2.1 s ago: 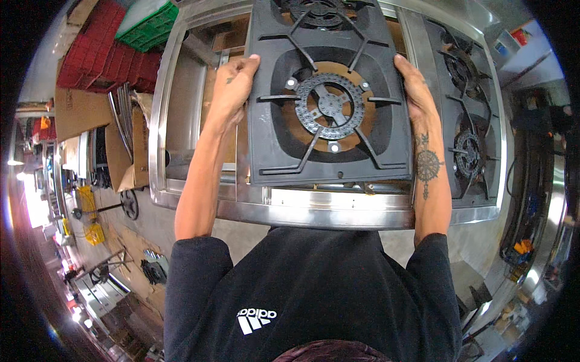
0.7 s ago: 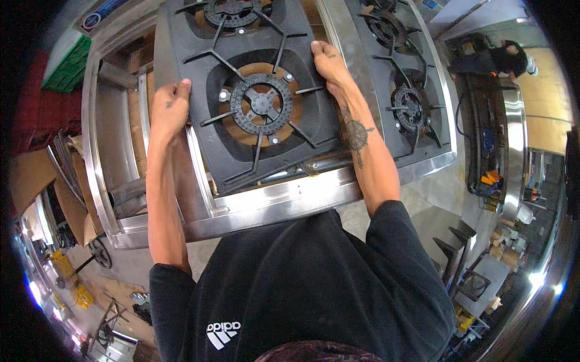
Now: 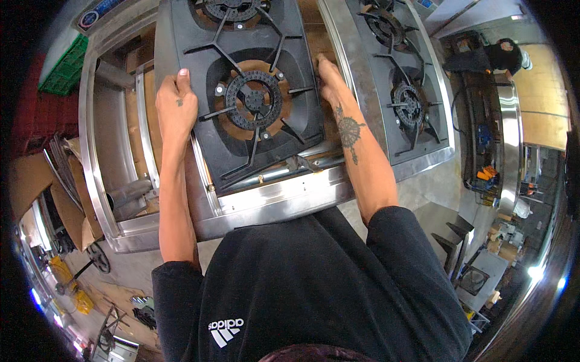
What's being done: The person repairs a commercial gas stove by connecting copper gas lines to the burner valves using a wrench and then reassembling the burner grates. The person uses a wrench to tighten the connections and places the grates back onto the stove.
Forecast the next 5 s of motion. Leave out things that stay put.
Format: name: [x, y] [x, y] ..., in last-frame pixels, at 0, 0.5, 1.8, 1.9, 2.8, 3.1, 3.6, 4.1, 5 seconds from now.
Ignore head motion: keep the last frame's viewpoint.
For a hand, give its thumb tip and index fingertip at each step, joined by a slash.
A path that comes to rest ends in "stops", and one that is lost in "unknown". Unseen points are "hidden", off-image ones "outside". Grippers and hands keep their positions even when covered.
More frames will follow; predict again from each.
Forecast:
black cast-iron double burner grate: [243, 52] [248, 54] [246, 50] [251, 50] [263, 51] [251, 50] [249, 53] [246, 51] [253, 52]
left hand: [183, 69]/[181, 85] [183, 68]/[185, 82] [185, 56]/[186, 72] [188, 56]/[189, 72] [202, 60]/[205, 77] [182, 54]/[184, 69] [181, 61]/[182, 77] [180, 62]/[181, 82] [188, 64]/[192, 87]
right hand: [318, 55]/[305, 60] [304, 85]/[299, 89] [295, 85]/[293, 86] [297, 84]/[294, 86] [320, 79]/[319, 78] [321, 80]/[315, 79] [317, 82]/[309, 86] [322, 77]/[322, 79] [333, 87]/[326, 91]

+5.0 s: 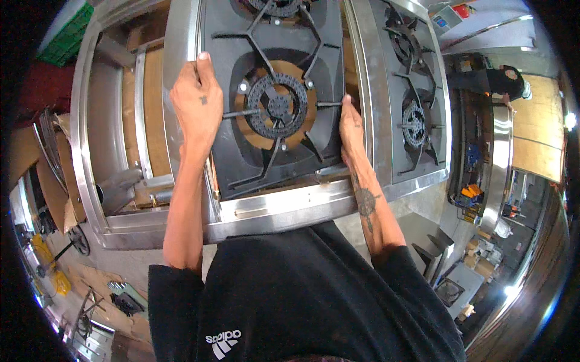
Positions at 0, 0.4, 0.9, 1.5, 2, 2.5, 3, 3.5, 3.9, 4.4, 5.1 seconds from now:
black cast-iron double burner grate: [274, 49] [274, 47] [276, 51] [279, 52] [282, 55] [292, 52] [287, 56] [290, 54] [288, 56] [286, 59] [273, 72]
left hand: [205, 52]/[204, 78] [200, 54]/[201, 79] [199, 61]/[201, 87] [201, 62]/[203, 89] [204, 64]/[206, 89] [221, 59]/[226, 77] [212, 65]/[221, 85] [226, 80]/[223, 87] [230, 97]/[237, 99] [227, 86]/[227, 98] [222, 107]/[219, 112]
right hand: [347, 97]/[336, 99] [350, 99]/[337, 107] [358, 109]/[348, 116] [368, 110]/[357, 124] [368, 111]/[356, 122] [378, 105]/[367, 109] [375, 110]/[361, 120] [381, 100]/[375, 104] [380, 98]/[366, 106] [377, 114]/[380, 108] [318, 179]/[280, 154]

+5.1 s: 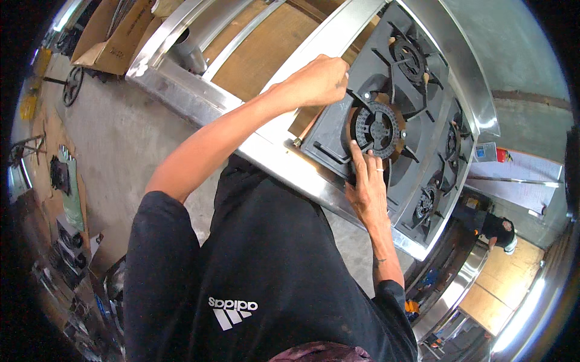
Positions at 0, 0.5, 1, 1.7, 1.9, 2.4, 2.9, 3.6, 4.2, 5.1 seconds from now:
left hand: [348, 80]/[336, 82] [290, 148]/[295, 129] [289, 146]/[294, 132] [279, 137]/[286, 132] [283, 134]/[290, 125] [335, 99]/[327, 79] [330, 93]/[320, 75] [327, 95]/[323, 80] [333, 89]/[327, 72] [339, 81]/[330, 68]
right hand: [352, 185]/[355, 142] [357, 185]/[359, 141] [356, 187]/[358, 142] [359, 178]/[362, 136] [355, 172]/[355, 140] [340, 174]/[342, 143] [354, 173]/[357, 143] [409, 80]/[409, 87] [418, 76]/[417, 83] [420, 71]/[420, 81]

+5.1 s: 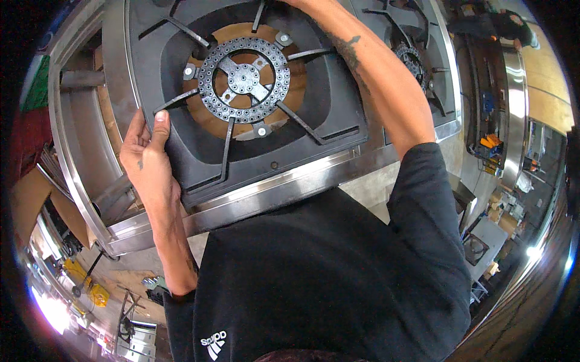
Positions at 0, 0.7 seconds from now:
left hand: [162, 112]/[154, 102] [176, 124]/[163, 115]

